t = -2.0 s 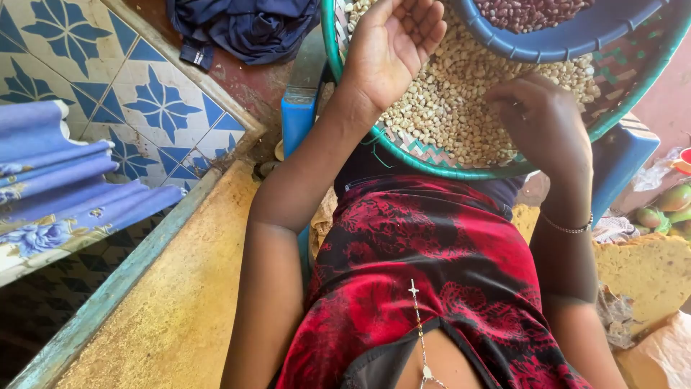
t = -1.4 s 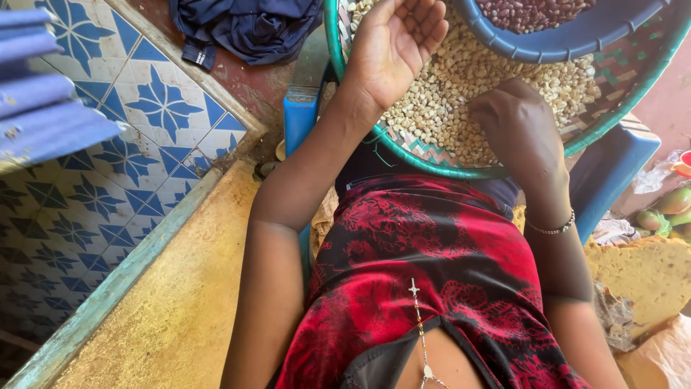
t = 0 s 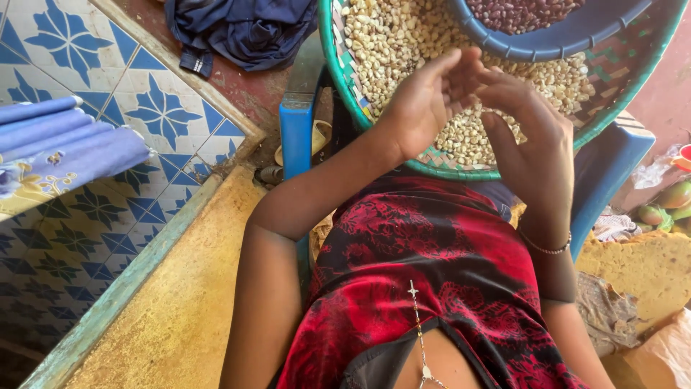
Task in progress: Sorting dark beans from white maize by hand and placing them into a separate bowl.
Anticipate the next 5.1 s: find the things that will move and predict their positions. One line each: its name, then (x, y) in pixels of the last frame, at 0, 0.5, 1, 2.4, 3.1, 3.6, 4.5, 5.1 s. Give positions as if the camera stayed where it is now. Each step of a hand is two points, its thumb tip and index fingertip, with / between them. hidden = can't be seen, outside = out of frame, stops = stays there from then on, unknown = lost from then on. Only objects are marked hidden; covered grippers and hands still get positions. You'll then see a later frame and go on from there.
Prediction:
handful of sorted maize kernels: hidden (409, 43) (413, 45) (415, 42) (416, 43) (418, 43) (426, 52) (418, 47)
pinch of white maize kernels: hidden hidden (460, 100) (473, 100) (476, 103) (478, 99) hidden hidden
left hand: (455, 55)/(478, 55) (402, 9)/(419, 8) (407, 10)/(422, 11) (410, 9)/(425, 10) (411, 10)/(426, 9) (412, 11)/(427, 7) (425, 14)/(444, 10) (412, 11)/(429, 8)
right hand: (484, 108)/(480, 96) (484, 92)/(474, 56) (458, 109)/(449, 89) (475, 97)/(471, 83) (473, 105)/(475, 84) (475, 99)/(478, 86) (494, 97)/(475, 89) (473, 162)/(445, 152)

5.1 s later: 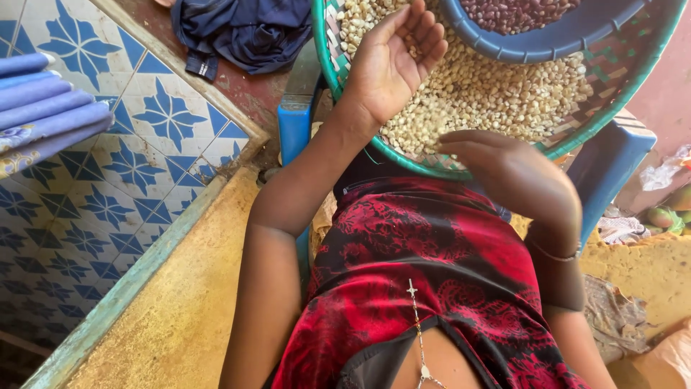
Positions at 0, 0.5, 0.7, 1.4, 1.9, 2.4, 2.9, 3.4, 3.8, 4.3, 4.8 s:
right hand: (466, 159)/(439, 150) (511, 113)/(505, 94) (474, 129)/(475, 98) (562, 101)/(543, 101) (488, 99)/(486, 100) (492, 102)/(488, 101) (480, 100)/(464, 97) (477, 103)/(463, 98) (467, 107)/(460, 100) (477, 102)/(468, 101) (487, 95)/(474, 92)

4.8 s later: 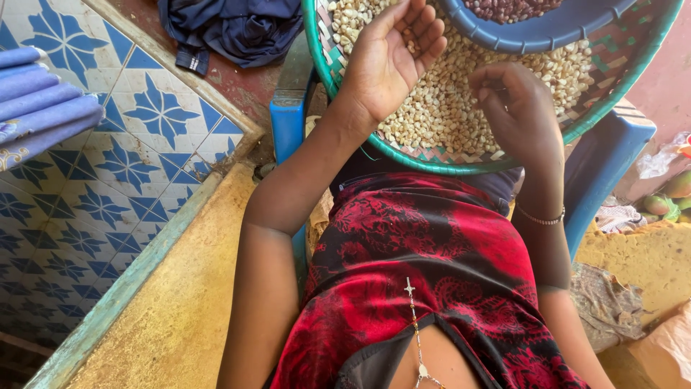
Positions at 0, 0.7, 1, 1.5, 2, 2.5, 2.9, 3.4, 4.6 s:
right hand: (486, 89)/(472, 86) (505, 98)/(512, 57) (410, 156)/(418, 96) (462, 172)/(442, 160) (491, 100)/(485, 94) (480, 94)/(482, 92) (455, 101)/(454, 96) (459, 100)/(460, 99) (477, 93)/(490, 92)

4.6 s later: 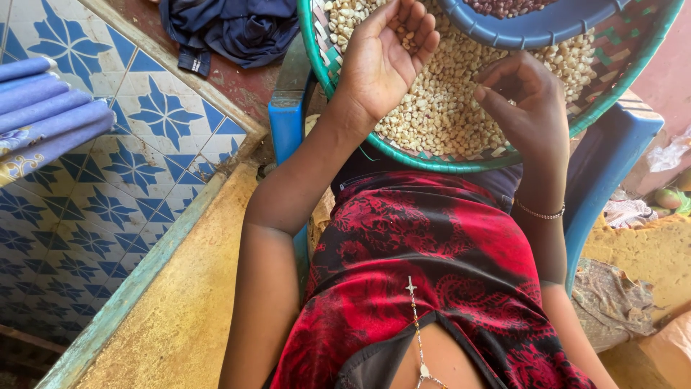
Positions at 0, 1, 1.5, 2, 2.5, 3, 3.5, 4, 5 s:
right hand: (475, 89)/(487, 89) (471, 89)/(449, 82) (444, 86)/(446, 67) (466, 82)/(458, 81) (429, 122)/(426, 113) (434, 117)/(433, 116) (445, 102)/(443, 73) (412, 111)/(402, 105) (415, 113)/(406, 105)

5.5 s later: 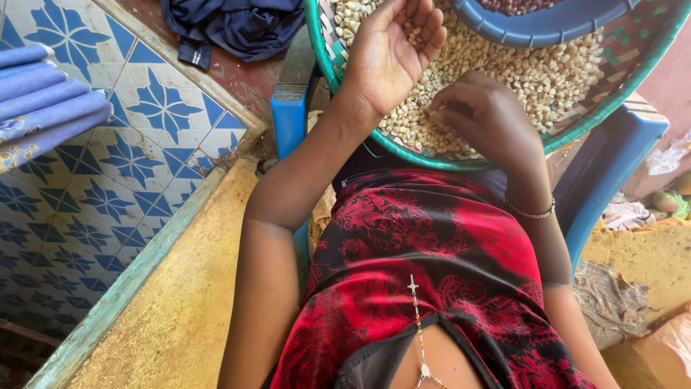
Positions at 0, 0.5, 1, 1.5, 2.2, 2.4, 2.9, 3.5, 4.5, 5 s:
handful of sorted maize kernels: (412, 32) (411, 30) (410, 30) (411, 31) (412, 33) (411, 30) (409, 31) (409, 30) (435, 51) (427, 43)
left hand: outside/(418, 0) outside outside/(416, 0) outside outside/(416, 2) outside/(415, 1) outside/(416, 3) outside/(416, 3) (433, 16)/(458, 11) (424, 5)/(440, 7)
right hand: (433, 115)/(432, 108) (450, 92)/(447, 76) (428, 116)/(422, 105) (454, 96)/(456, 96) (446, 101)/(439, 96) (449, 108)/(437, 104) (443, 118)/(439, 110) (441, 118)/(439, 109) (510, 93)/(481, 85) (480, 103)/(480, 100)

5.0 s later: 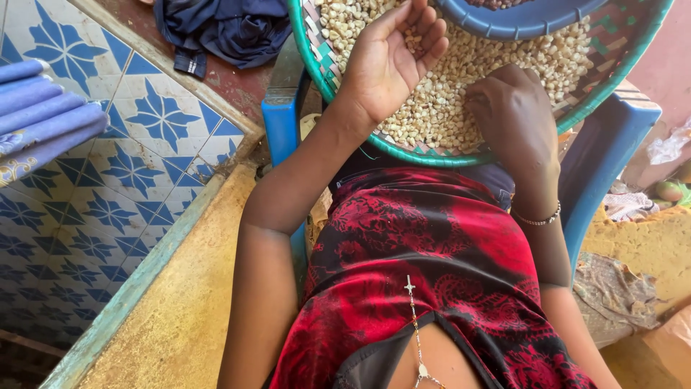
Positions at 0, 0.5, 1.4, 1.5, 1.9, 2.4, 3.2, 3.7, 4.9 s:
left hand: (408, 4)/(424, 6) (408, 5)/(424, 5) (407, 4)/(423, 4) (407, 4)/(423, 4) (405, 4)/(421, 5) (405, 3)/(421, 5) (404, 3)/(419, 6) (405, 4)/(421, 4) (420, 12)/(441, 5)
right hand: (471, 99)/(470, 96) (479, 108)/(472, 104) (461, 117)/(464, 116) (466, 117)/(467, 113) (489, 81)/(487, 80) (488, 81)/(478, 69) (497, 61)/(477, 52) (481, 68)/(472, 58) (472, 80)/(468, 39)

